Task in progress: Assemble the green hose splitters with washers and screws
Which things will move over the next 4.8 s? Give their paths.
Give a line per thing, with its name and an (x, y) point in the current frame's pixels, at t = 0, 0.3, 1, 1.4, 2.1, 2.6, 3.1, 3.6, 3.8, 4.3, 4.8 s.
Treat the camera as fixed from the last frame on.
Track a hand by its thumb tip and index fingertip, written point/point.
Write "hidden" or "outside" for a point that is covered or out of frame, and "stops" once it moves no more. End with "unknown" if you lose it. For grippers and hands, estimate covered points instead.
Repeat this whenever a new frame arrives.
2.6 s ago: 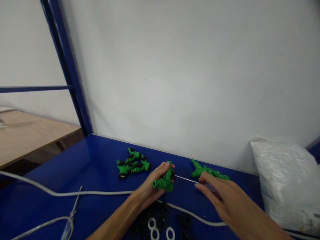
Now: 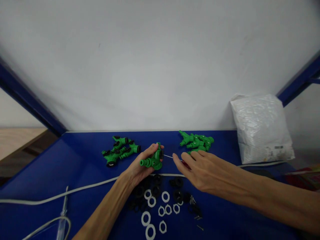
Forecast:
green Y-shaped hose splitter: (154, 161) (154, 160) (155, 162) (153, 162) (153, 161) (154, 163) (155, 165) (149, 153) (149, 152) (150, 155) (152, 156)
red-handled screwdriver: (180, 160) (181, 158) (182, 162) (183, 161) (181, 162) (184, 163) (185, 166) (207, 191) (205, 191) hidden hidden
black valve knob: hidden hidden hidden hidden hidden hidden hidden hidden hidden (189, 187) (166, 149)
left hand: (158, 145)/(162, 147) (158, 144)/(161, 146) (158, 144)/(161, 146) (159, 143)/(158, 148) (159, 144)/(159, 148) (161, 145)/(159, 150) (162, 146)/(162, 151) (149, 138)/(154, 140) (149, 139)/(154, 141) (151, 141)/(156, 141) (152, 143)/(156, 137)
right hand: (192, 165)/(175, 157) (183, 160)/(176, 164) (193, 166)/(176, 161) (179, 155)/(177, 164) (194, 168)/(172, 157) (184, 165)/(173, 164) (181, 158)/(178, 167) (213, 198)/(205, 189) (204, 202)/(195, 189) (190, 190)/(184, 188) (167, 149)/(166, 144)

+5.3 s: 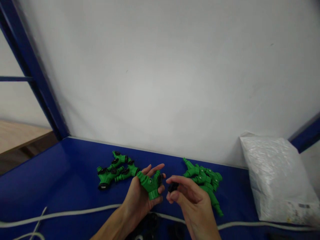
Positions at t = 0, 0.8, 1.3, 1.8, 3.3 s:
green Y-shaped hose splitter: (151, 185) (153, 190) (153, 194) stops
black valve knob: (173, 187) (162, 187) (155, 189) (156, 191) (157, 196)
left hand: (153, 167)/(162, 164) (155, 169)/(167, 167) (156, 170)/(167, 170) (156, 170)/(166, 168) (156, 172)/(165, 168)
right hand: (170, 193)/(173, 180) (162, 192)/(161, 187) (159, 198)/(152, 192) (159, 197)/(155, 188) (160, 197)/(154, 202)

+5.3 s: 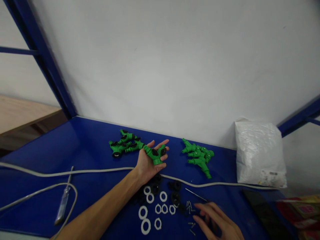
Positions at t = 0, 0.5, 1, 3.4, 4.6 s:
red-handled screwdriver: (208, 202) (208, 202) hidden (191, 171) (184, 171)
small metal screw: hidden hidden (177, 163) (158, 157) (159, 158)
left hand: (157, 142)/(168, 140) (157, 142)/(172, 142) stops

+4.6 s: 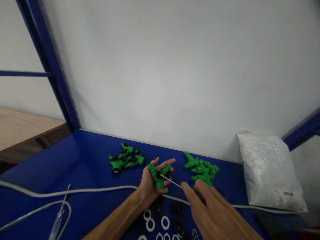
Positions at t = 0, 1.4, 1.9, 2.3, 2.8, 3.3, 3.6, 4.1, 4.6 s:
red-handled screwdriver: (188, 191) (185, 187) (191, 190) (190, 197) (191, 195) (190, 190) (191, 193) (191, 191) (191, 200)
black valve knob: (158, 174) (161, 179) (162, 179) stops
small metal screw: (161, 175) (163, 179) (164, 180) (166, 183) (165, 180) (164, 181) (165, 180) (165, 183) hidden
left hand: (161, 159)/(175, 159) (162, 162)/(161, 176) (165, 163)/(163, 176) (167, 166)/(165, 179) stops
right hand: (201, 206)/(180, 189) (187, 193)/(179, 189) (189, 192)/(186, 192) (197, 207)/(181, 197) (194, 206)/(181, 196) (187, 184)/(182, 195) (194, 202)/(183, 195) (190, 191)/(186, 198) (192, 208)/(179, 191)

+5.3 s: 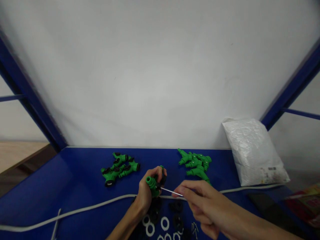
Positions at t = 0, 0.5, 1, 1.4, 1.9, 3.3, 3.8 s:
green Y-shaped hose splitter: (154, 185) (154, 185) (153, 185) (154, 183) (151, 183) (146, 171) (147, 167)
red-handled screwdriver: (185, 197) (183, 199) (183, 201) (182, 192) (174, 189) hidden (209, 220)
black valve knob: (158, 187) (157, 186) (157, 187) (157, 184) (152, 182) (142, 169) (142, 164)
left hand: (159, 168)/(157, 183) (158, 169)/(157, 182) (157, 167)/(157, 183) (159, 168)/(157, 181) (155, 167)/(154, 179) (141, 154)/(156, 157) (137, 152)/(155, 156)
right hand: (178, 189)/(175, 198) (188, 206)/(171, 193) (177, 190)/(170, 198) (187, 199)/(168, 184) (172, 197)/(163, 189) unknown

